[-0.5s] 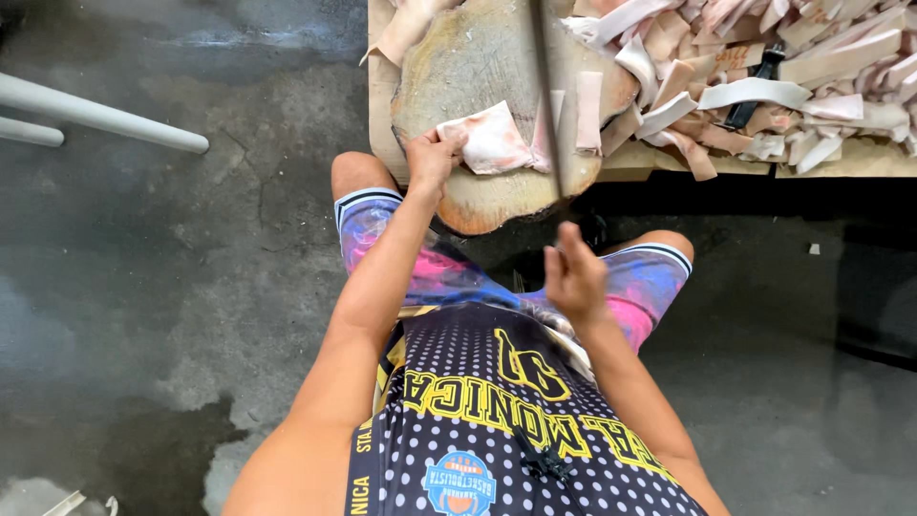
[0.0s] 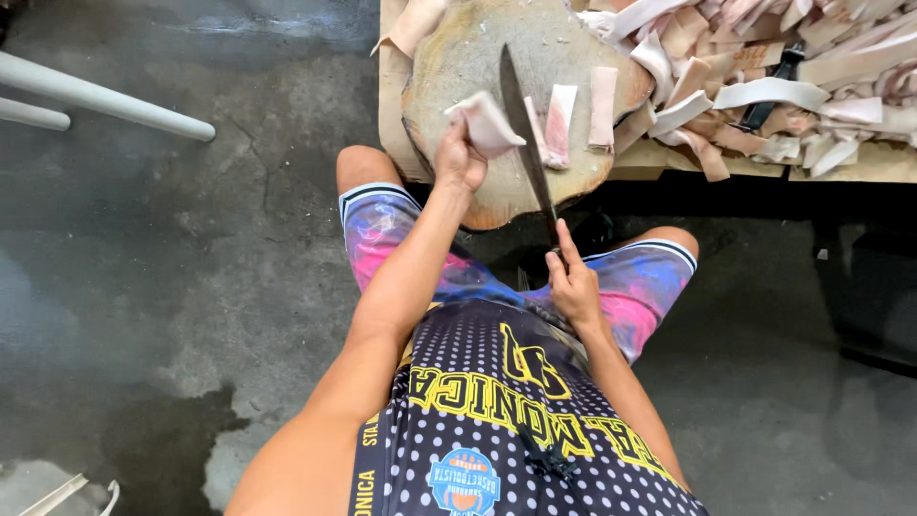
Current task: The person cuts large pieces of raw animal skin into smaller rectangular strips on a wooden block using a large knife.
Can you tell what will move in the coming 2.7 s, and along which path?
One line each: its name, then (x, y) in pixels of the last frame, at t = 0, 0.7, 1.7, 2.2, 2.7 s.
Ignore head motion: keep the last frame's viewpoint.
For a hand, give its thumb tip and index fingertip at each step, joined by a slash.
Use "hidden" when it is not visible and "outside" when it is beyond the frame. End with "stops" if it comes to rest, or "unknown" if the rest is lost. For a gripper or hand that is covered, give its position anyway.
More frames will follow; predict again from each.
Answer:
large knife: (530, 151) (548, 134) (546, 130) (541, 131) (589, 92)
squarish piece of raw skin: (486, 123) (457, 171) (490, 162) (480, 173) (520, 166)
narrow skin strip: (536, 130) (560, 132) (550, 126) stops
left hand: (459, 112)/(473, 104) (414, 117)/(525, 124) (494, 162)/(483, 121) (465, 186)/(459, 172) (529, 169)/(507, 137)
right hand: (551, 258)/(564, 221) (551, 250)/(571, 214) (550, 246)/(570, 210) (537, 274)/(555, 244) (580, 240)/(605, 201)

